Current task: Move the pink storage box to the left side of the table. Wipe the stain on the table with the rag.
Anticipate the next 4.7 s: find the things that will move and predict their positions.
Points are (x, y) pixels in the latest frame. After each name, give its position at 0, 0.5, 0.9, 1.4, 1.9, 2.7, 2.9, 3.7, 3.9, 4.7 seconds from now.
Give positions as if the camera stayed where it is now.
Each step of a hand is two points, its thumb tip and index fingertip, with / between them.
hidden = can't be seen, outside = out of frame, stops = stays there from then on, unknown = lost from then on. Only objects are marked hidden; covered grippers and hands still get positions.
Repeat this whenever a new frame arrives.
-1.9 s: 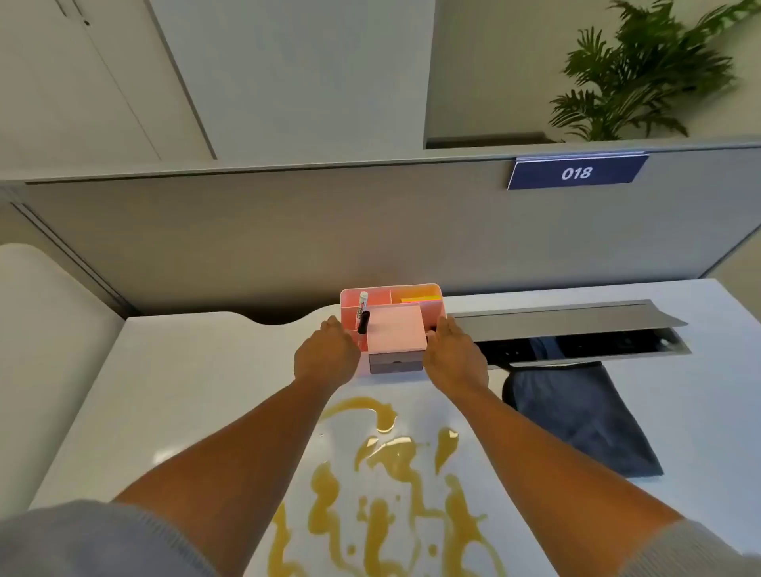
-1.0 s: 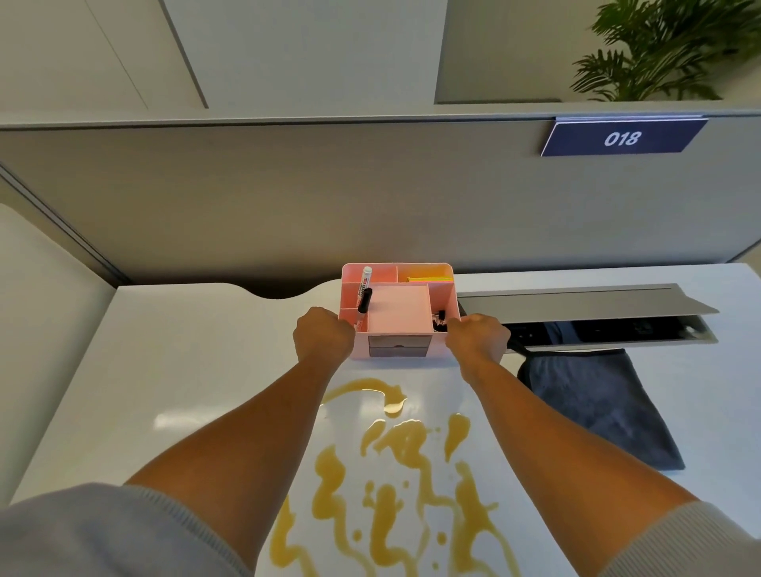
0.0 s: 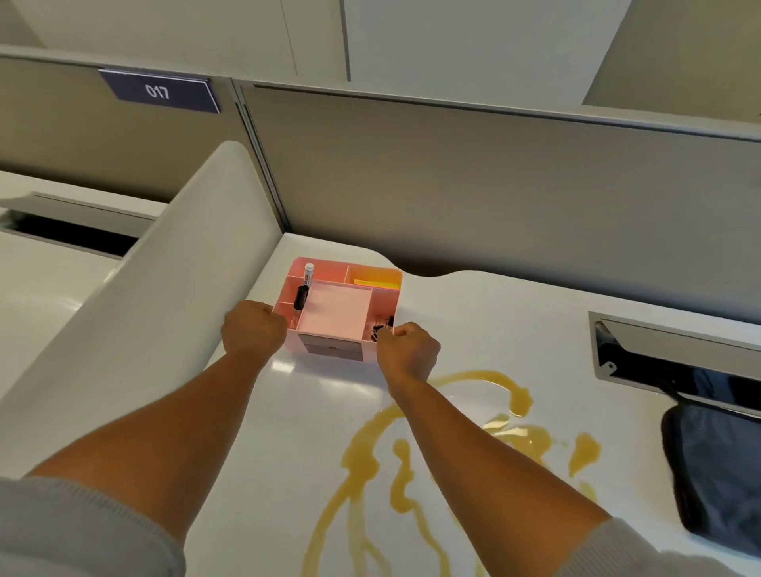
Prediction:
pink storage box: (337, 309) (299, 323) stops
dark gray rag: (725, 478) (725, 478) (725, 478) (725, 478) (725, 478) (708, 464) (698, 476) outside outside outside
left hand: (269, 329)/(276, 336) (234, 337)/(240, 343) (226, 327)/(232, 341) (303, 303)/(304, 289) (542, 395)/(546, 380) (692, 508)/(710, 530) (712, 500)/(701, 525) outside outside outside
right hand: (383, 325)/(386, 334) (341, 337)/(346, 345) (350, 342)/(353, 351) (450, 357)/(450, 363) (622, 428)/(627, 417) (698, 510)/(707, 499) (707, 519)/(713, 525) outside/(673, 557) outside outside/(444, 556)

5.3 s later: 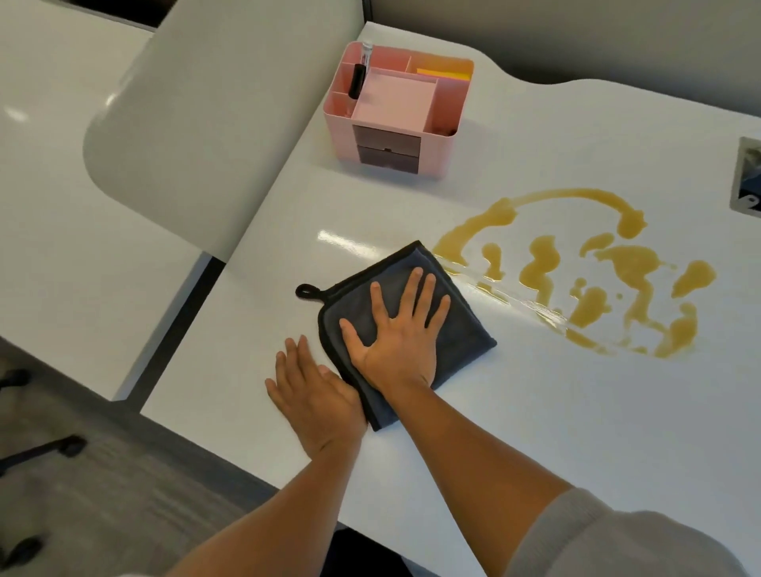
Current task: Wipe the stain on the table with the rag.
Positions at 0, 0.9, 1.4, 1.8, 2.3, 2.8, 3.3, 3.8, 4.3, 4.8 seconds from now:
dark gray rag: (402, 332) (480, 269) (484, 281) (491, 265) (518, 206) (589, 231) (565, 300) (575, 312) (638, 270) (662, 254)
left hand: (318, 372)/(300, 342) (319, 372)/(297, 341) (381, 280)/(368, 251) (394, 262)/(380, 234) (398, 262)/(382, 232) (398, 263)/(380, 233) (396, 268)/(381, 236) (429, 253)/(419, 223) (494, 228)/(489, 202) (491, 229)/(488, 202)
right hand: (350, 319)/(380, 281) (449, 248)/(475, 224) (453, 254)/(481, 230) (466, 236)/(491, 216) (493, 178)/(512, 161) (574, 200)/(599, 186) (539, 273)/(569, 253) (561, 279)/(587, 262) (631, 235)/(660, 225) (655, 223)/(678, 209)

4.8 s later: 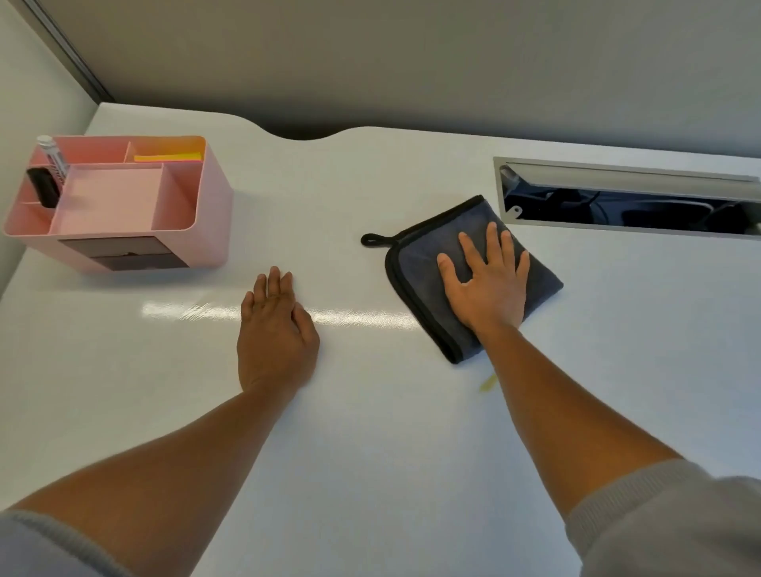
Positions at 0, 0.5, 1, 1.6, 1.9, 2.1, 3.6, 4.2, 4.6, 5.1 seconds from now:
dark gray rag: (471, 277) (489, 355) (470, 256) (355, 213) (327, 197) (318, 185) (360, 204) (464, 261) (409, 298) (273, 352)
left hand: (291, 307)/(283, 276) (297, 307)/(286, 278) (299, 307)/(288, 275) (299, 303)/(284, 271) (301, 303)/(284, 272) (300, 305)/(284, 272) (296, 302)/(282, 270) (295, 306)/(283, 272) (282, 306)/(276, 273) (101, 389)/(81, 363)
right hand: (446, 257)/(466, 234) (463, 326)/(493, 304) (437, 226)/(475, 211) (288, 213)/(317, 181) (280, 198)/(281, 168) (270, 188)/(272, 159) (311, 200)/(339, 173) (425, 240)/(463, 226) (354, 281)/(397, 257) (201, 348)/(251, 305)

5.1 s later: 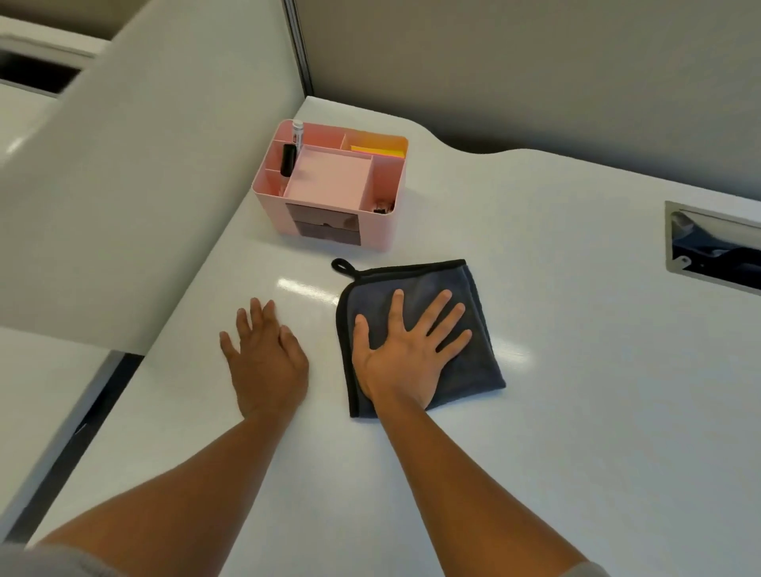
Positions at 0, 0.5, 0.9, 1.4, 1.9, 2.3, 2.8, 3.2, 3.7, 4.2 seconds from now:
dark gray rag: (417, 338) (377, 330) (375, 352) (475, 331) (586, 323) (611, 284) (679, 355) (648, 429) (482, 402) (343, 342)
left hand: (280, 331)/(266, 306) (279, 331)/(262, 305) (273, 333)/(257, 305) (309, 326)/(292, 299) (472, 332)/(464, 298) (478, 332)/(467, 298) (476, 332)/(464, 297) (479, 336)/(470, 298) (296, 365)/(286, 335) (237, 370)/(221, 342)
right hand: (363, 318)/(403, 291) (323, 324)/(353, 286) (325, 352)/(346, 310) (434, 319)/(458, 290) (552, 301)/(576, 282) (577, 265)/(597, 245) (650, 327)/(681, 316) (604, 393)/(643, 378) (425, 382)/(460, 350) (284, 331)/(324, 299)

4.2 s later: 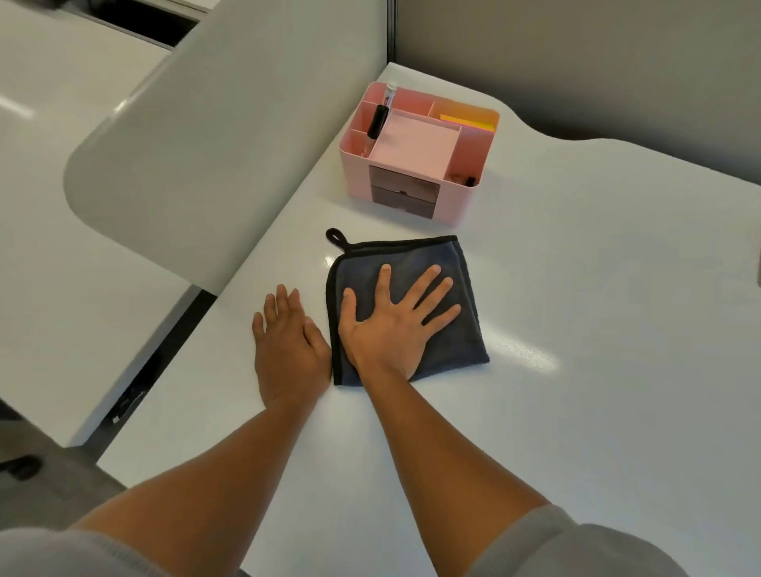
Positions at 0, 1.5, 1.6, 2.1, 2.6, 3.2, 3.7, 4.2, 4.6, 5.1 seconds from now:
dark gray rag: (404, 310) (721, 449) (735, 461) (682, 555) (679, 561) (712, 486) (648, 398) (584, 351) (627, 323) (717, 369)
left hand: (302, 321)/(288, 293) (503, 372)/(494, 332) (500, 370)/(493, 331) (499, 376)/(490, 336) (503, 375)/(493, 334) (505, 376)/(493, 334) stops
right hand: (351, 291)/(390, 267) (675, 417)/(708, 396) (689, 427)/(723, 410) (623, 510)/(668, 492) (627, 510)/(671, 493) (659, 441)/(701, 427) (594, 360)/(633, 347) (532, 326)/(563, 303) (585, 308)/(602, 280) (680, 331)/(718, 329)

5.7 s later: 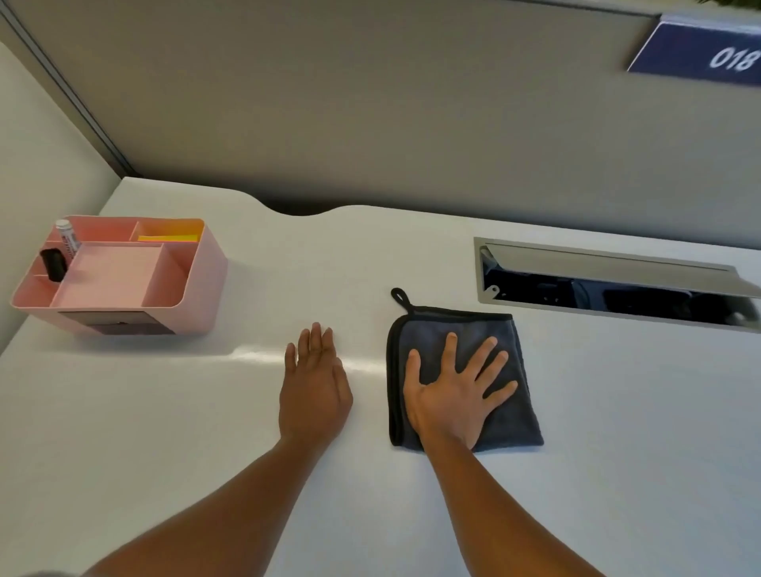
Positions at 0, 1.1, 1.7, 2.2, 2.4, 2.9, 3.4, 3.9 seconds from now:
dark gray rag: (461, 379) (343, 253) (415, 268) (464, 364) (489, 378) (482, 460) (457, 452) (457, 452)
left hand: (332, 361)/(323, 331) (342, 348)/(330, 320) (334, 349)/(326, 318) (337, 354)/(327, 323) (337, 354)/(327, 323) (339, 354)/(328, 323) (307, 311)/(316, 296) (71, 253)/(70, 236)
right hand: (417, 356)/(457, 336) (308, 260)/(321, 231) (388, 263)/(418, 243) (422, 343)/(457, 321) (445, 352)/(483, 335) (432, 417)/(479, 394) (362, 333)/(386, 328) (207, 273)/(235, 277)

